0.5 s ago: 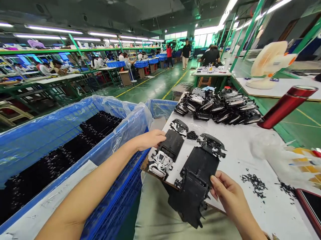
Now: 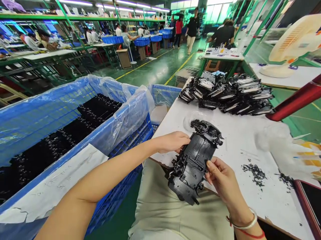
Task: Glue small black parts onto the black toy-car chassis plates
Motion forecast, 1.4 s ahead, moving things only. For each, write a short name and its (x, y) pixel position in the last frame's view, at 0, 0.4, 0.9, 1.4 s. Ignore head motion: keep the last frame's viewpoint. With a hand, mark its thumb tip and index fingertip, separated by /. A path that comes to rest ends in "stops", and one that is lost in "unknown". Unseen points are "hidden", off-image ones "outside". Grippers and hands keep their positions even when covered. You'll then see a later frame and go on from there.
left hand: (193, 145)/(190, 149) (204, 143)/(196, 153) (198, 149)/(190, 152) (200, 148)/(189, 149)

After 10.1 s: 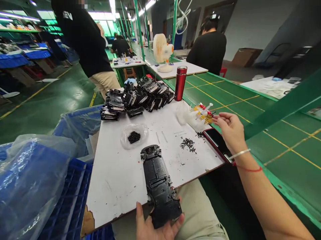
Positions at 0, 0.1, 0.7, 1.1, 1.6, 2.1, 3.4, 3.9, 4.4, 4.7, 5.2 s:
black toy-car chassis plate: (160, 185) (159, 184) (165, 183) (167, 177) (165, 171) (163, 166) (162, 166) (163, 164) (173, 158) stops
glue syringe with blue tip: (205, 111) (205, 111) (200, 108) (200, 108) (220, 109) (191, 185) (181, 181) (190, 168) (204, 168) stops
left hand: (139, 200)/(165, 191) (142, 200)/(168, 191) (158, 196)/(177, 188) (157, 186)/(179, 179) (155, 178)/(175, 171) (154, 174)/(174, 166) (155, 174)/(180, 170) (156, 171)/(174, 165) (168, 163)/(179, 157) stops
right hand: (216, 119)/(218, 115) (211, 114)/(215, 111) (195, 111)/(197, 115) (197, 106)/(196, 112) (212, 111)/(217, 102) (214, 229)/(206, 239) (189, 232)/(190, 229) (208, 192)/(196, 198) (237, 153)/(232, 170) (225, 156)/(221, 169) (222, 156)/(217, 168)

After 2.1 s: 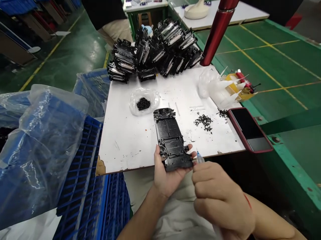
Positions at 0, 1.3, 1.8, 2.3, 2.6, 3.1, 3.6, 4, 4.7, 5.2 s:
black toy-car chassis plate: (171, 139) (170, 138) (171, 137) (183, 133) (182, 131) (182, 131) (181, 131) (180, 131) (181, 135) (170, 142)
glue syringe with blue tip: (203, 167) (189, 159) (207, 148) (225, 152) (223, 152) (222, 150) (221, 149) (220, 145) (250, 130) (256, 70)
left hand: (159, 144)/(183, 141) (161, 145)/(189, 146) (162, 142)/(183, 140) (177, 136)/(191, 133) (179, 136)/(194, 133) (178, 136)/(192, 132) (179, 136)/(192, 132) (180, 136)/(192, 133) (180, 137)/(189, 133) (180, 164)/(158, 152)
right hand: (239, 239)/(209, 224) (191, 213)/(190, 204) (233, 184)/(207, 182) (313, 145)/(278, 165) (274, 144)/(254, 158) (263, 142)/(247, 156) (259, 139)/(243, 154) (256, 133)/(241, 149) (320, 105)/(283, 132) (297, 32)/(254, 62)

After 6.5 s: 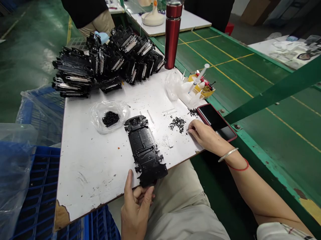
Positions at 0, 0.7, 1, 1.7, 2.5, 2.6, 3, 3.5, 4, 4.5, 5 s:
black toy-car chassis plate: (145, 151) (142, 147) (142, 149) (142, 149) (142, 149) (142, 149) (146, 149) (146, 146) (153, 146) stops
small black plastic part: hidden (158, 168) (165, 166) (171, 164) (168, 171) (165, 173) (159, 164) hidden hidden hidden hidden
left hand: (150, 184)/(128, 172) (152, 179)/(159, 173) (161, 175)/(167, 170) (166, 170)/(173, 166) (166, 172)/(169, 172) (161, 172)/(165, 170) (153, 167)/(157, 164) (152, 164)/(156, 162) (162, 162)/(166, 161) (162, 157)/(165, 162) (166, 158)/(169, 158)
right hand: (190, 130)/(189, 132) (163, 167)/(160, 166) (168, 164)/(164, 163) (172, 163)/(172, 167) (172, 172)/(168, 172) (170, 171)/(169, 168) (163, 177)/(163, 170) (160, 176)/(157, 173) (174, 172)/(171, 170) (176, 170)/(173, 168) (178, 168)/(175, 168)

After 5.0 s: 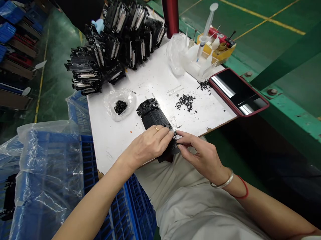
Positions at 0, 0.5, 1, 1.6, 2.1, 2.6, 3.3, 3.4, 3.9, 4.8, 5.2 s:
black toy-car chassis plate: (157, 126) (157, 126) (158, 125) (157, 125) (157, 130) (150, 135) (146, 145) (144, 146) (135, 144) (129, 134) (128, 134)
left hand: (168, 136)/(172, 136) (167, 137)/(173, 135) (168, 135)/(174, 133) (169, 135)/(174, 133) (156, 140)/(156, 127) (157, 162)/(148, 148) (139, 168)/(143, 156) (135, 169)/(141, 156) (118, 161)/(127, 147) (121, 150)/(120, 139) (123, 150)/(122, 138)
right hand: (182, 145)/(177, 145) (181, 145)/(178, 144) (181, 143)/(179, 141) (182, 142)/(179, 141) (181, 145)/(178, 142) (176, 151)/(173, 147) (114, 109)/(117, 108) (112, 108)/(116, 107) (96, 107)/(99, 109) (119, 138)/(115, 141) (115, 142)/(117, 142)

